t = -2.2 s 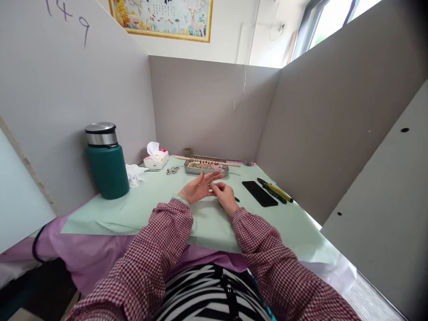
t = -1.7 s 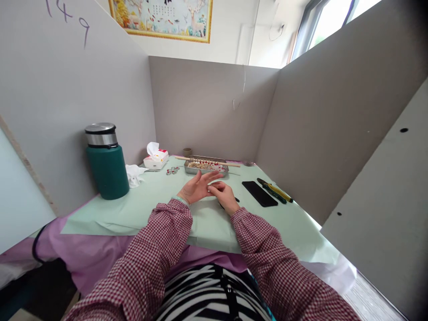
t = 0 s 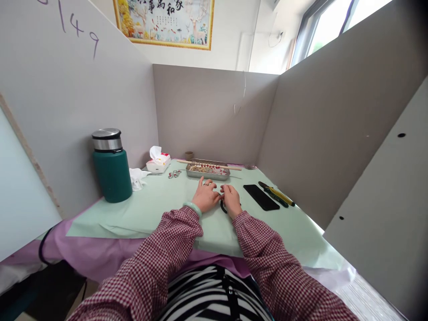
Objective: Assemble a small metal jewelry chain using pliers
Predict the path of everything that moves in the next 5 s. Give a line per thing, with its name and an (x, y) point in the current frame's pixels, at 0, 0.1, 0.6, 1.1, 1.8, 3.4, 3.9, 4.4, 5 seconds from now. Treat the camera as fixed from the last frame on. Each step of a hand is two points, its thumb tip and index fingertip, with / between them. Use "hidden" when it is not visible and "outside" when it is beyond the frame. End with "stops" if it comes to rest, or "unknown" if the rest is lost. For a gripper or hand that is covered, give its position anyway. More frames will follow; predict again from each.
black-handled pliers: (223, 203) (223, 203) (220, 196) (216, 195) (211, 179) (215, 184) (214, 185) (216, 185) (212, 188)
left hand: (223, 196)/(223, 200) (223, 197)/(223, 201) (211, 192)/(209, 189) (211, 196)/(213, 187) (212, 188)/(211, 189) unknown

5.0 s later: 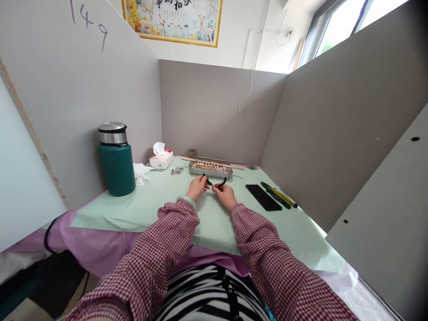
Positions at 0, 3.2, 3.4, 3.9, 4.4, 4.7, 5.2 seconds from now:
left hand: (211, 179)/(210, 179) (209, 191)/(206, 188) unknown

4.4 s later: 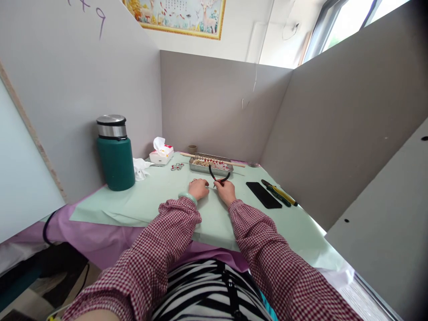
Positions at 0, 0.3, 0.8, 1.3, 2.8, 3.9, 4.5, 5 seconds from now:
right hand: (214, 182)/(216, 181) (215, 181)/(216, 180) (215, 179)/(215, 179) (213, 179)/(212, 178) (221, 184)/(224, 167) (213, 181)/(212, 183) (221, 175)/(220, 176) (223, 173)/(220, 174)

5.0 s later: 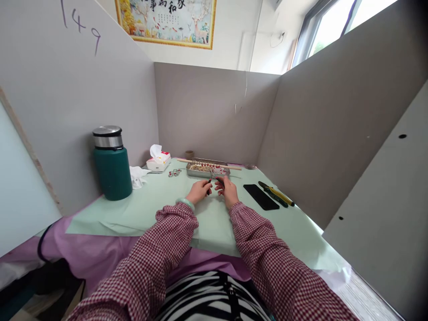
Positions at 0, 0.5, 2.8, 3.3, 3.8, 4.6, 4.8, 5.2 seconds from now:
black-handled pliers: (211, 182) (217, 183) (217, 193) (212, 196) (212, 193) (212, 187) (213, 186) (214, 183)
right hand: (220, 177)/(216, 179) (215, 180)/(214, 179) (215, 195)/(217, 190) (214, 192)/(216, 189) (214, 192)/(216, 190) (214, 191)/(217, 190) (216, 189)/(219, 188) (213, 183)/(214, 182)

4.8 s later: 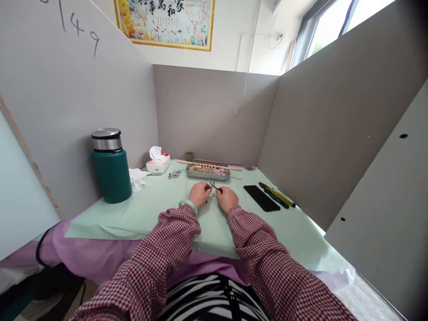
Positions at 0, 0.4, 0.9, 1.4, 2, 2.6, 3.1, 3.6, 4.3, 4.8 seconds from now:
black-handled pliers: (213, 187) (214, 185) (215, 187) (220, 189) (215, 200) stops
left hand: (212, 188)/(210, 187) (214, 184)/(213, 188) (208, 175)/(213, 185) (188, 169)/(210, 169) (186, 167)/(211, 167) (190, 168)/(214, 170) (192, 168)/(214, 171) (211, 182)/(211, 183) stops
right hand: (217, 190)/(219, 190) (213, 184)/(214, 184) (208, 187)/(208, 185) (217, 188)/(220, 186) (220, 177)/(212, 179) (209, 185)/(207, 187) (215, 181)/(212, 181) (212, 184)/(212, 181) (212, 186)/(211, 186) (212, 184)/(212, 185)

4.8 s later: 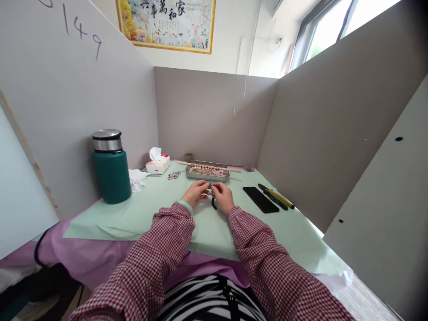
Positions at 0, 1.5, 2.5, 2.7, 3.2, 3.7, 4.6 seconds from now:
black-handled pliers: (214, 201) (214, 201) (214, 201) (214, 201) (214, 201) (215, 199) (220, 189)
left hand: (211, 184)/(210, 186) (211, 185)/(211, 187) (214, 186)/(212, 188) (212, 185)/(212, 187) (214, 187)/(213, 189) (210, 183)/(209, 185) (204, 177)/(208, 180)
right hand: (212, 186)/(211, 186) (212, 186)/(212, 187) (213, 185)/(213, 187) (213, 185)/(212, 185) (212, 185)/(211, 184) (209, 190)/(213, 189) (226, 181)/(219, 184)

